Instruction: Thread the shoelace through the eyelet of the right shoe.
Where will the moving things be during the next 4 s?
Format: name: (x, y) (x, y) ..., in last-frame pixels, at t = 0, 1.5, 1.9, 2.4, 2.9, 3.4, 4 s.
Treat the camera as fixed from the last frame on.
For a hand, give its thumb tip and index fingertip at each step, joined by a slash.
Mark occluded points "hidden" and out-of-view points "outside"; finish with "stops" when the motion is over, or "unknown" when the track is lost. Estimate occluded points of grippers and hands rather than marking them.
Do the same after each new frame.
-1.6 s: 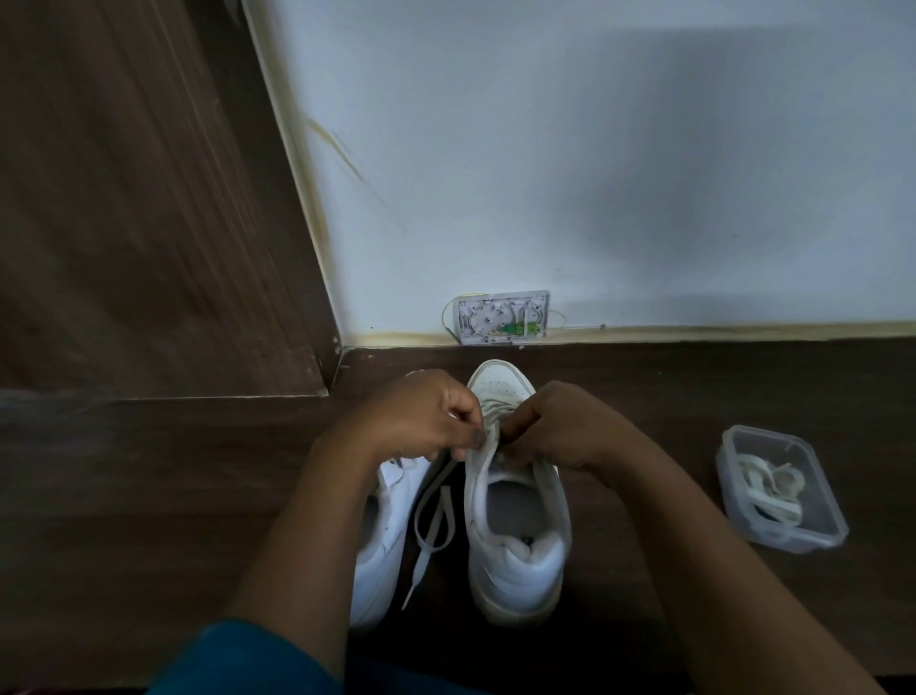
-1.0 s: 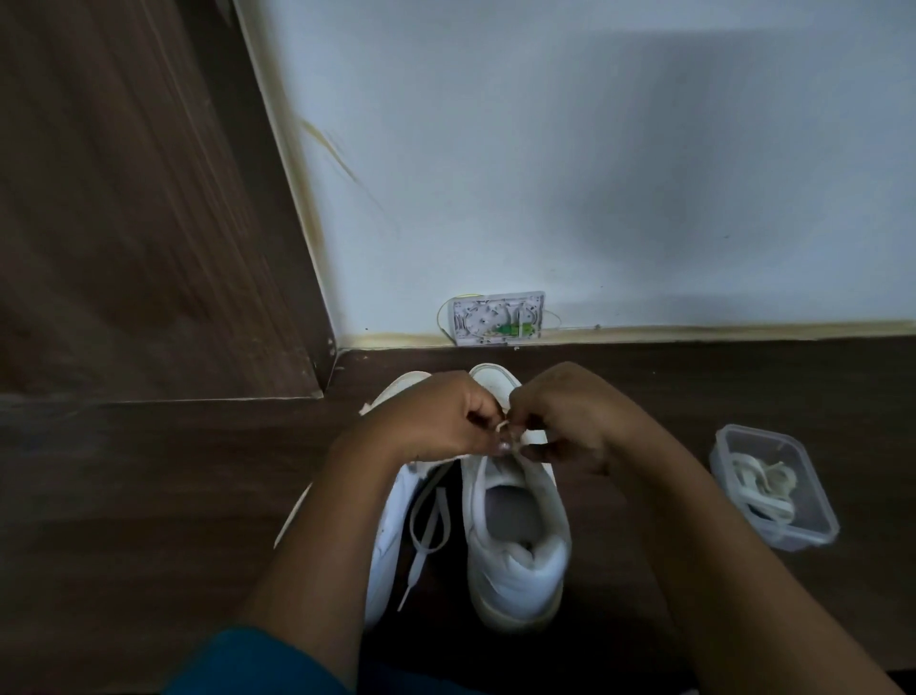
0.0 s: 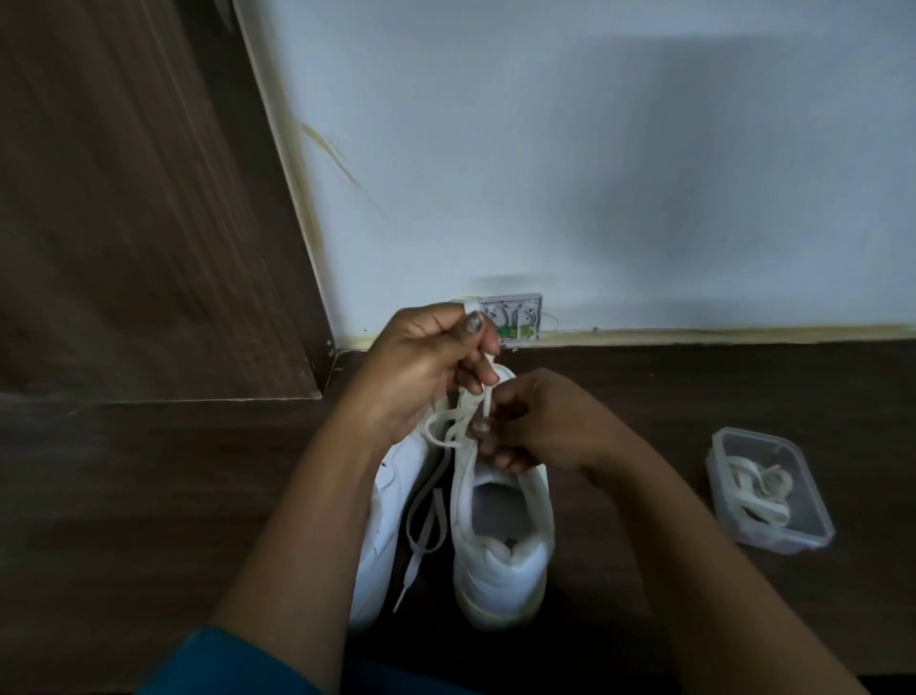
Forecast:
white shoelace: (478, 410) (486, 448) (462, 422) (501, 357) (527, 430) (530, 453) (519, 454)
left hand: (485, 320)/(498, 354) (480, 464)/(480, 434) (514, 349)/(503, 370) (468, 286)/(487, 258) (526, 440)/(518, 427) (516, 477)/(504, 462) (511, 464)/(517, 453)
right hand: (477, 436)/(479, 449) (493, 484)/(529, 509) (455, 411)/(448, 417) (484, 377)/(485, 415) (523, 385)/(520, 396) (563, 451)/(552, 432) (535, 447)/(531, 420)

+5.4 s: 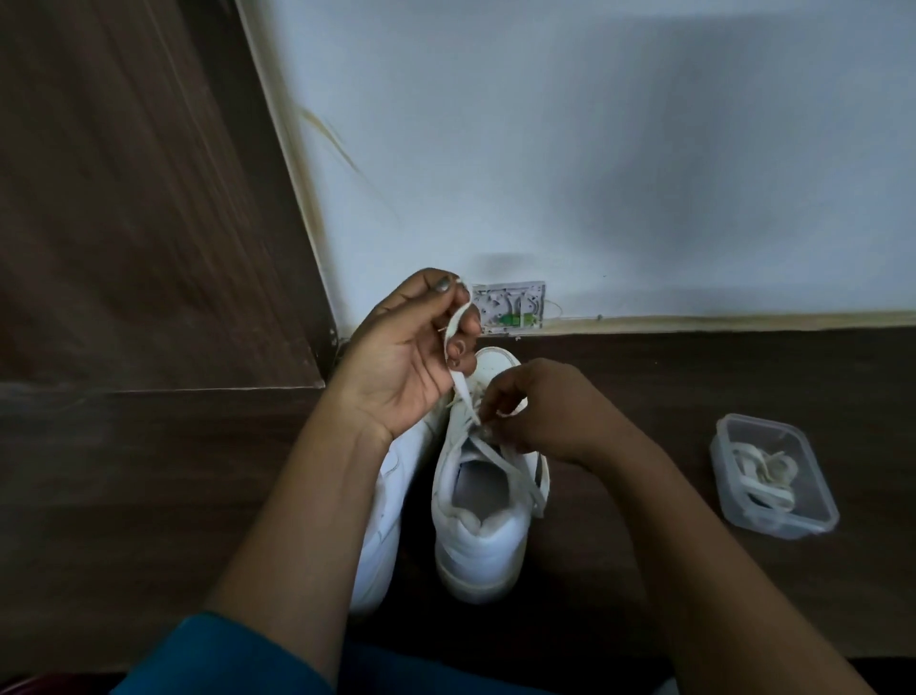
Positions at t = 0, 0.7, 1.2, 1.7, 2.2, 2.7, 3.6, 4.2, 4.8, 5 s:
white sneaker with lace: (485, 480) (480, 481) (469, 484) (463, 482) (467, 474) stops
white shoelace: (472, 416) (520, 392) (483, 413) (460, 417) (462, 410) (467, 414) (478, 415) (482, 415) (560, 325) (539, 230)
left hand: (461, 292)/(461, 301) (513, 397)/(517, 409) (457, 309)/(447, 341) (444, 285)/(448, 305) (434, 262)/(453, 268) (449, 366)/(451, 372) (496, 310)/(477, 331) (489, 307)/(493, 320) (554, 28)/(575, 60) outside
right hand: (486, 431)/(477, 419) (517, 320)/(522, 313) (484, 438)/(494, 422) (471, 471)/(500, 463) (472, 346)/(453, 350) (534, 373)/(508, 371) (512, 314)/(500, 348) (504, 323)/(505, 300) (585, 35)/(551, 50) outside

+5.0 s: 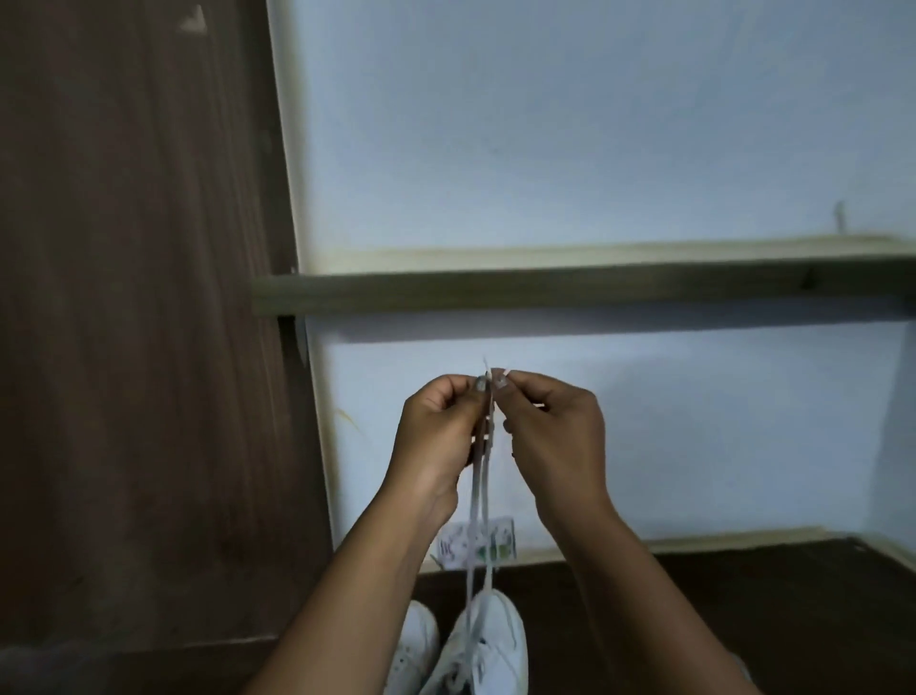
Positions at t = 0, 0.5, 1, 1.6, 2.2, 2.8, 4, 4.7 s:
white sneaker with lace: (482, 665) (482, 665) (482, 665) (482, 665) outside outside stops
white shoelace: (479, 537) (474, 518) (471, 518) (456, 652) (475, 690) outside (488, 691) (485, 693)
left hand: (486, 382)/(500, 393) (482, 373)/(494, 381) (488, 376)/(488, 385) (479, 500)/(491, 529) (460, 688)/(462, 665) (471, 656)/(467, 684) (464, 692)/outside (453, 668)/(467, 672)
right hand: (497, 376)/(481, 387) (498, 372)/(472, 384) (499, 367)/(476, 372) (493, 484)/(477, 502) (473, 632)/(490, 653) (489, 616)/(499, 602) (512, 677)/outside (495, 659)/(490, 659)

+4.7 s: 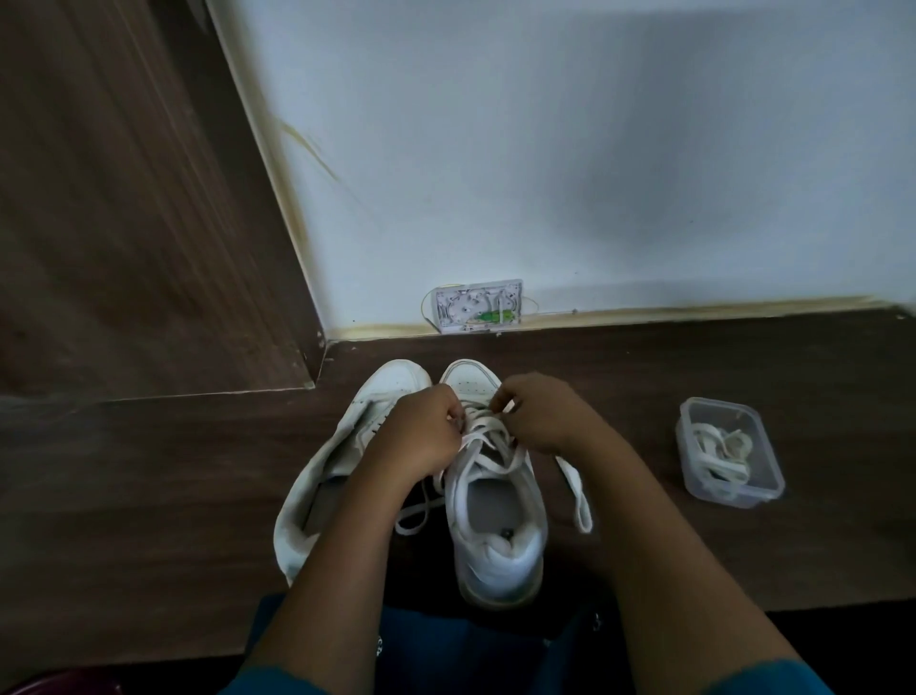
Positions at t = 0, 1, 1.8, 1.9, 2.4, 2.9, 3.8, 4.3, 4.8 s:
left hand: (450, 417)/(466, 420) (461, 432)/(471, 429) (449, 418)/(464, 422) (454, 417)/(462, 421) (456, 407)/(456, 408) (461, 400)/(457, 410) (463, 430)/(479, 422) (457, 417)/(463, 427) (468, 438)/(480, 434)
right hand: (496, 409)/(490, 409) (511, 420)/(493, 411) (502, 410)/(490, 404) (501, 412)/(492, 406) (508, 409)/(493, 404) (505, 408)/(495, 404) (516, 417)/(495, 411) (520, 425)/(494, 418) (517, 435)/(491, 425)

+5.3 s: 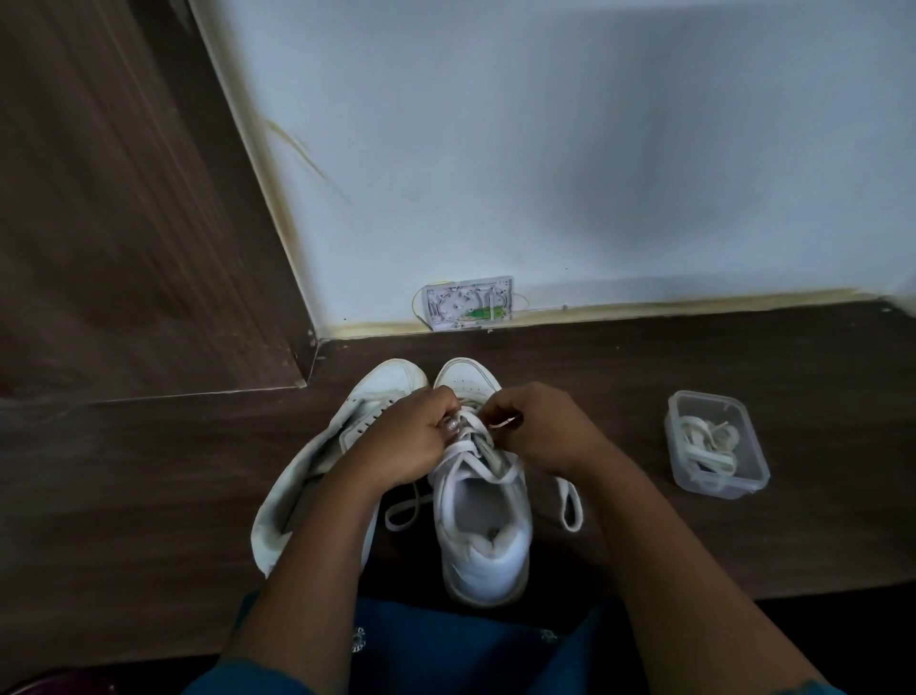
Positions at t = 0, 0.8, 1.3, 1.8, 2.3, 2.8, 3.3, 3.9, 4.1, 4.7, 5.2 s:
white shoelace: (474, 438) (473, 441) (475, 439) (477, 445) (478, 447) (478, 449) (471, 428) (474, 443) (470, 425) (467, 388) (470, 381)
left hand: (456, 417)/(456, 426) (453, 424)/(458, 424) (450, 424)/(460, 424) (465, 440)/(462, 443) (471, 481)/(450, 491) (484, 483)/(456, 453) (453, 417)/(445, 422) (448, 450)/(444, 442) (451, 423)/(444, 441) (467, 366)/(473, 385) (482, 375)/(473, 382)
right hand: (497, 435)/(474, 426) (497, 437)/(479, 434) (504, 441)/(483, 434) (499, 438)/(497, 438) (505, 448)/(497, 450) (492, 497)/(494, 456) (486, 477)/(497, 495) (512, 450)/(517, 467) (494, 420)/(508, 443) (481, 376)/(466, 372) (461, 407)/(473, 390)

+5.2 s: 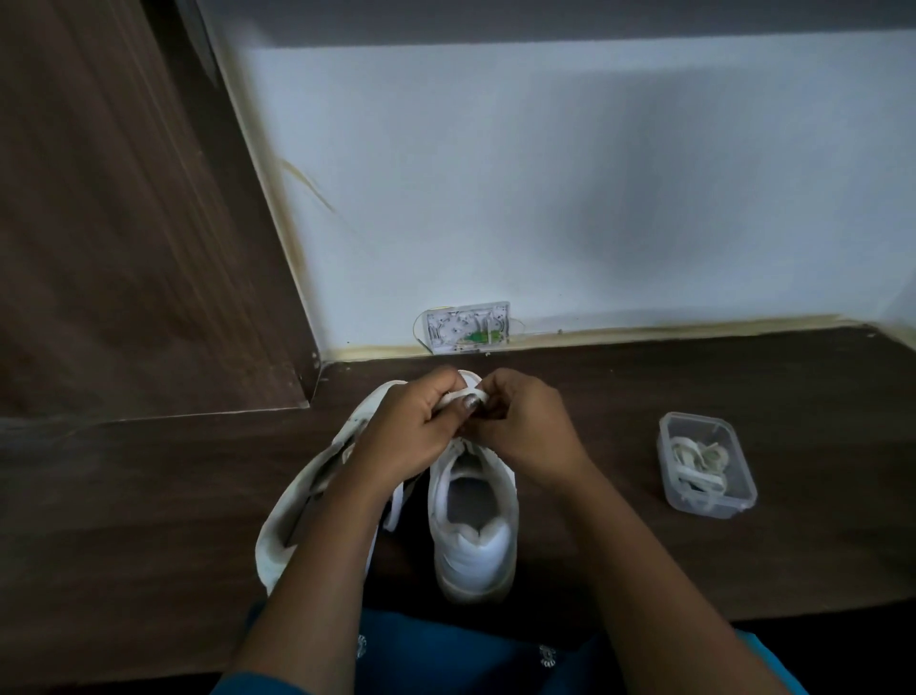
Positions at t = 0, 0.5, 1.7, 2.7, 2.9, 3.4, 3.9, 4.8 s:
white shoelace: (467, 401) (461, 404) (468, 442) (491, 429) (486, 428) (483, 428) (487, 442) (477, 440)
left hand: (477, 395)/(469, 401) (466, 395)/(463, 409) (462, 423)/(453, 430) (476, 430)/(471, 435) (473, 428)/(469, 436) (469, 432)/(469, 434) (472, 434)/(469, 438) (468, 435)/(457, 440)
right hand: (458, 426)/(469, 409) (466, 416)/(476, 432) (464, 449)/(479, 410) (543, 396)/(551, 360) (527, 370)/(550, 332) (519, 423)/(493, 411) (543, 447)/(568, 444) (524, 433)/(527, 440)

